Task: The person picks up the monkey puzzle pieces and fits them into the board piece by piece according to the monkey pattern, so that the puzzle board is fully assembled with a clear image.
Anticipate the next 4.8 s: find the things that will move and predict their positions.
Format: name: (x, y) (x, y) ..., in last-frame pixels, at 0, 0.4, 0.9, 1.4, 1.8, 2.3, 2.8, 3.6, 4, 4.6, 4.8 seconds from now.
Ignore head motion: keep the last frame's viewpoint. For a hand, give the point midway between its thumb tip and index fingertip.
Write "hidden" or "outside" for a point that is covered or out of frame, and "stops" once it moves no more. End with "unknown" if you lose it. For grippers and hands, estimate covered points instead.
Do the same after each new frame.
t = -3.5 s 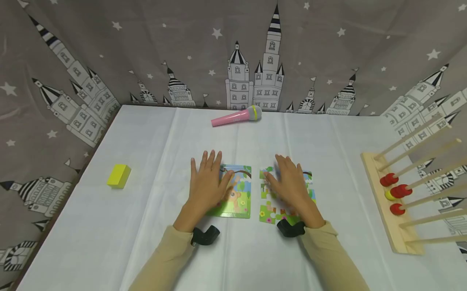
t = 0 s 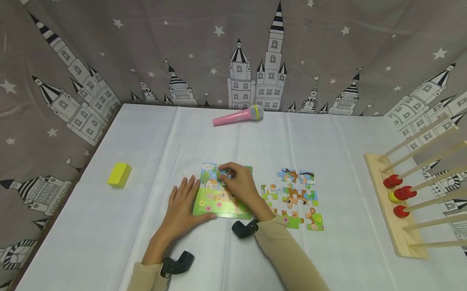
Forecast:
cloud and leaves corner puzzle piece: (223, 173) (210, 170) stops
right hand: (210, 173) (199, 169) (201, 169) (201, 170) (201, 170) (200, 170) (201, 170) (224, 165) (266, 166) (279, 169) (278, 172)

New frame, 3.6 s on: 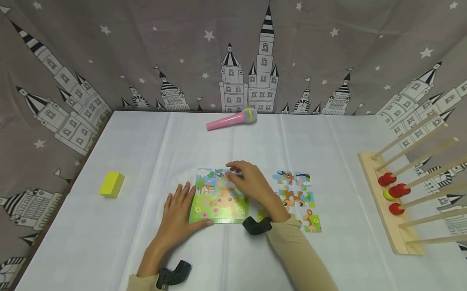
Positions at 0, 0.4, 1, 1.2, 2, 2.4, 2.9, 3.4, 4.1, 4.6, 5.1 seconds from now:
monkey tail and branch puzzle piece: (284, 177) (284, 177) (284, 177) (283, 176) (283, 175) (281, 175) (280, 177) (274, 177) (225, 177) stops
right hand: (218, 170) (261, 169) (274, 171) (273, 174) (273, 176) (268, 175) (267, 178) (262, 176) (215, 176) (208, 174) (209, 176)

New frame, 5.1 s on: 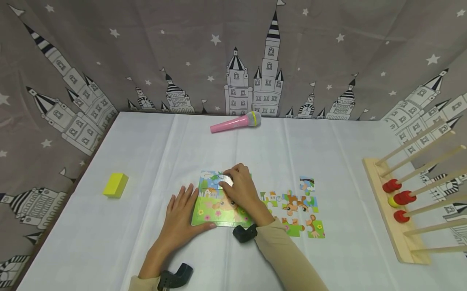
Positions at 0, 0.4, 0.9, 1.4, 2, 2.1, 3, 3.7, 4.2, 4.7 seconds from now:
right hand: (212, 179) (212, 180) (196, 196) (196, 198) (210, 184) (219, 179) (308, 169) (298, 181) stops

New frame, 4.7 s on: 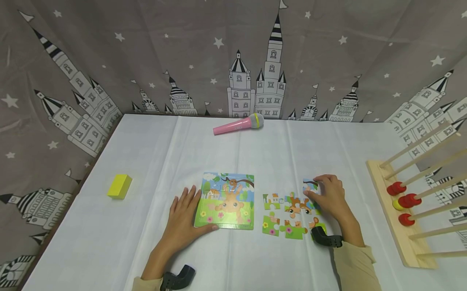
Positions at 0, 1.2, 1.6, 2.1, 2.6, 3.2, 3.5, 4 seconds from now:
sky and branch corner puzzle piece: (311, 185) (309, 184) (298, 184) (264, 183) (244, 183) stops
right hand: (302, 185) (293, 182) (282, 182) (249, 182) (228, 181) stops

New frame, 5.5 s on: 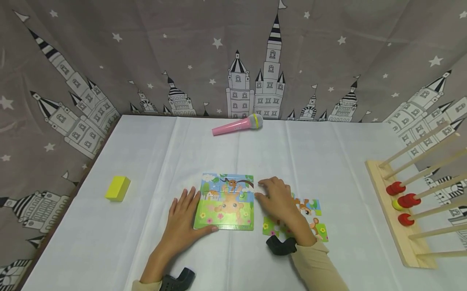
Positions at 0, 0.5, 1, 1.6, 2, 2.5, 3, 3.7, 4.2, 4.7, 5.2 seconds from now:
little house puzzle piece: (275, 201) (275, 201) (275, 201) (273, 202) (272, 202) (267, 198) (245, 198) (214, 196) (211, 194) stops
right hand: (248, 188) (265, 196) (265, 201) (265, 201) (264, 199) (257, 198) (235, 195) (205, 191) (204, 195) (205, 197) (196, 219)

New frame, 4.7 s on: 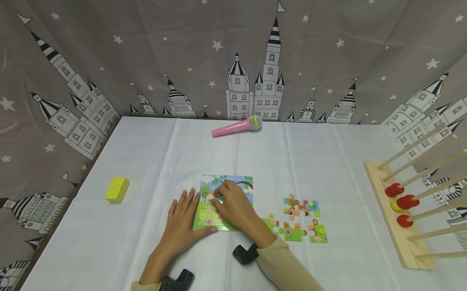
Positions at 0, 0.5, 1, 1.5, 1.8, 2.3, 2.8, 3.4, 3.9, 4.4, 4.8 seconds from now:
right hand: (204, 199) (196, 220) (195, 221) (197, 218) (200, 217) (230, 206) (275, 195) (287, 194) (282, 202) (281, 203) (277, 202)

